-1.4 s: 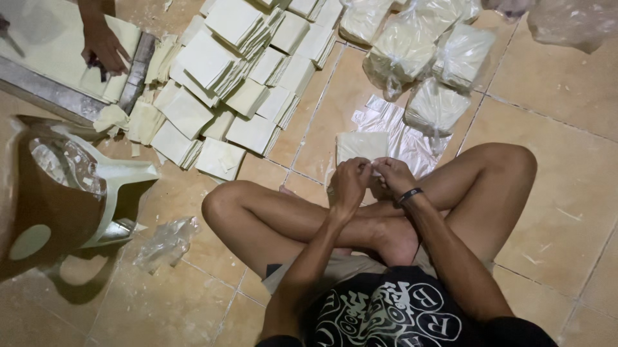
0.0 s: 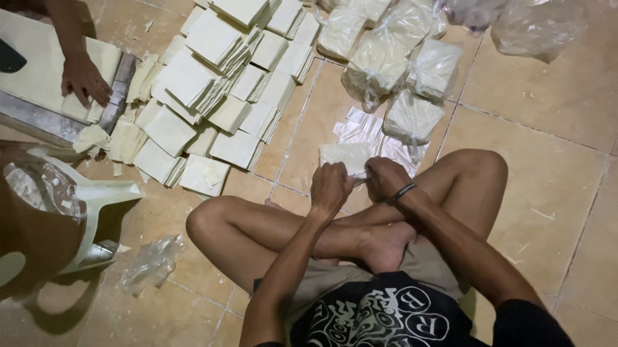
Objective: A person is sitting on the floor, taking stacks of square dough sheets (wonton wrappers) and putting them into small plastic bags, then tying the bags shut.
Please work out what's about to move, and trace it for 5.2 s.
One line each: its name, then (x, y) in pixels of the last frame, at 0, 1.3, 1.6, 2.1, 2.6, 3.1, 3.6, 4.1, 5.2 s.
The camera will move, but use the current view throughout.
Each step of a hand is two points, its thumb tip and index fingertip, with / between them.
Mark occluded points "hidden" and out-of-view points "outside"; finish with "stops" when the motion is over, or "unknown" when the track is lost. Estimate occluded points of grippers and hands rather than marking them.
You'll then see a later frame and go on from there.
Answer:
bagged stack of dough sheets: (345, 160) (355, 168) (392, 140) (412, 113) stops
pile of flat empty plastic bags: (377, 140) (377, 140) (377, 140) (377, 140) (377, 140) (331, 161) (335, 144) (341, 134) (341, 134)
small clear plastic bag: hidden hidden hidden hidden hidden hidden hidden (351, 148) (340, 141)
left hand: (349, 183)/(344, 182) (372, 161)/(344, 156) (383, 150)/(367, 140) (335, 154)/(330, 146) (342, 159)/(333, 149) (300, 138)/(321, 148) (328, 155)/(328, 147) (364, 179)/(363, 164) (329, 153)/(324, 141)
right hand: (367, 183)/(368, 177) (355, 168)/(358, 161) (391, 132)/(405, 133) (421, 112)/(453, 101) (366, 170)/(370, 162) (364, 161)/(362, 158) (359, 155)/(360, 155) (354, 155)/(364, 166) (361, 148)/(369, 130)

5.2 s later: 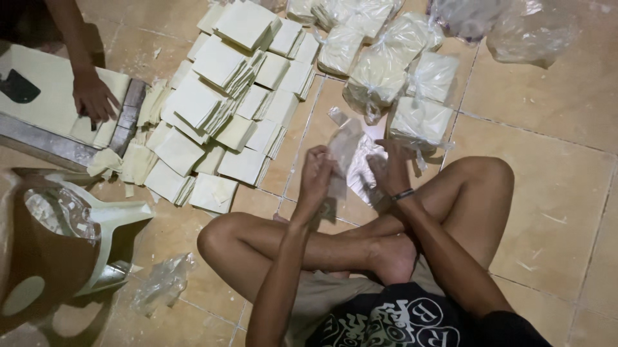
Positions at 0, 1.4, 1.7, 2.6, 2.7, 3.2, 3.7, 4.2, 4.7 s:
small clear plastic bag: (346, 154) (369, 185) (372, 187) (376, 188) (376, 188) (372, 186) (371, 183) (375, 187) (376, 181)
left hand: (336, 167)/(331, 156) (362, 176)/(358, 187) (372, 181)/(367, 168) (374, 178)/(373, 173) (373, 177)/(372, 174) (368, 170)/(368, 170) (366, 170)/(365, 169) (372, 173)/(374, 178) (368, 172)/(367, 172)
right hand: (366, 160)/(374, 143) (373, 166)/(371, 169) (369, 167)/(374, 172) (382, 164)/(382, 168) (384, 164)/(382, 168) (373, 169)/(375, 165) (381, 164)/(383, 163) (380, 167)/(379, 166) (386, 167)/(387, 167)

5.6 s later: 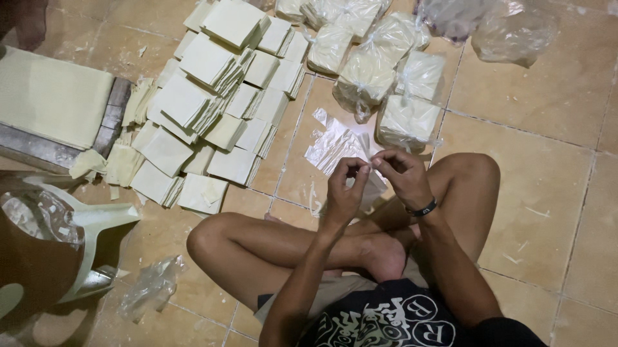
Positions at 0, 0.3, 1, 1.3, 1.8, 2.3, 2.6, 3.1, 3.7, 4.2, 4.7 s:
small clear plastic bag: (371, 183) (371, 182) (366, 181) (365, 177) (358, 166) (355, 177) (335, 168) (327, 171) (307, 165) (257, 169) (259, 170)
left hand: (367, 171)/(367, 170) (367, 171)/(367, 170) (363, 168)/(361, 168) (356, 166)/(355, 165) (337, 176)/(313, 161) (336, 182)/(333, 175) (327, 166)/(332, 169) (315, 177)/(308, 166) (292, 181)/(291, 169) (259, 180)/(249, 167) (276, 198)/(280, 197)
right hand: (376, 164)/(375, 161) (375, 162)/(375, 163) (374, 164)/(373, 165) (379, 160)/(378, 160) (388, 145)/(387, 148) (374, 143)/(387, 140) (350, 182)/(348, 178) (345, 188)/(337, 168) (320, 177)/(325, 174) (184, 114)/(203, 133) (165, 111)/(215, 112)

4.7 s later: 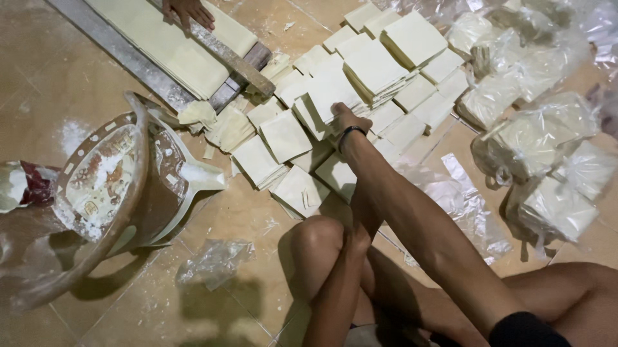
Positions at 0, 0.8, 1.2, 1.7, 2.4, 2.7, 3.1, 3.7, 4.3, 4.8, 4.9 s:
small clear plastic bag: (390, 203) (393, 204) (400, 199) (409, 193) (511, 212) (509, 225) (490, 223) (472, 249) (479, 237) (489, 247) (495, 253)
stack of square dough sheets: (332, 93) (342, 93) (346, 87) (393, 114) (479, 248) (508, 252) (492, 270) (443, 269) (469, 257) (483, 249) (482, 250)
left hand: (370, 229)/(372, 229) (386, 198)/(386, 192) (384, 202)/(388, 195) (392, 201)/(382, 187) (497, 257)/(467, 226) (536, 280)/(510, 263) (494, 260)/(477, 258) (483, 264)/(483, 252) (471, 284)/(480, 273) (500, 291)/(498, 292) (509, 310)/(501, 307)
right hand: (331, 104)/(363, 124) (343, 103)/(373, 113) (350, 99)/(358, 112) (400, 126)/(422, 118) (506, 229)/(495, 230) (508, 264)/(499, 247) (523, 279)/(492, 265) (466, 269)/(439, 268) (489, 258)/(469, 251) (490, 260)/(498, 250) (498, 260)/(490, 248)

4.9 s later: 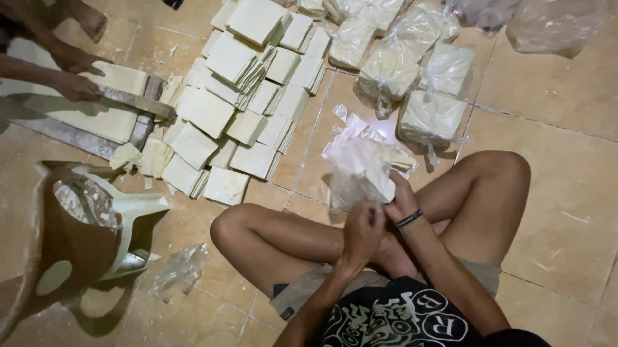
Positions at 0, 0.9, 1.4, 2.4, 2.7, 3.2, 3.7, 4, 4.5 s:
small clear plastic bag: (355, 172) (373, 179) (391, 161) (364, 180) (367, 177) (362, 157) (364, 162) (362, 160) (361, 169)
stack of square dough sheets: (379, 172) (372, 176) (386, 159) (358, 181) (361, 174) (356, 149) (356, 149) (355, 148) (357, 156)
left hand: (381, 214)/(377, 215) (399, 181)/(397, 179) (387, 204)/(376, 200) (418, 173)/(415, 171) (434, 175)/(427, 173) (360, 188)/(333, 182) (373, 195)/(353, 194) (360, 195)/(359, 184) (345, 214)/(341, 213)
right hand: (377, 175)/(373, 167) (371, 195)/(372, 179) (390, 159)/(383, 158) (417, 198)/(414, 193) (382, 190)/(381, 183) (360, 186)/(361, 177) (382, 195)/(414, 168) (401, 182)/(402, 173) (397, 200)/(401, 195)

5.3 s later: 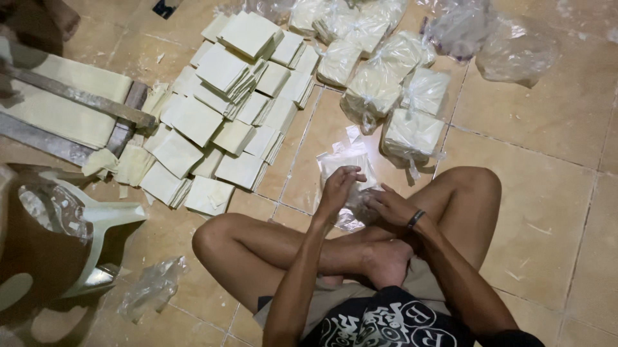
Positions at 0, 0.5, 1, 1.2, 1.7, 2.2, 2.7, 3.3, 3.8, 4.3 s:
left hand: (355, 178)/(362, 173) (351, 183)/(358, 171) (345, 177)/(352, 181) (345, 185)/(349, 192) (346, 176)/(354, 173) (359, 185)/(365, 183) (355, 182)/(364, 181) (358, 188)/(365, 179) (355, 177)/(357, 172) (364, 182)/(367, 180)
right hand: (364, 205)/(358, 204) (374, 171)/(363, 179) (358, 186)/(358, 179) (355, 184)/(344, 177) (363, 215)/(366, 203) (372, 209)/(386, 207) (390, 199)/(402, 198) (366, 176)/(361, 179) (361, 180)/(354, 173) (357, 180)/(358, 173)

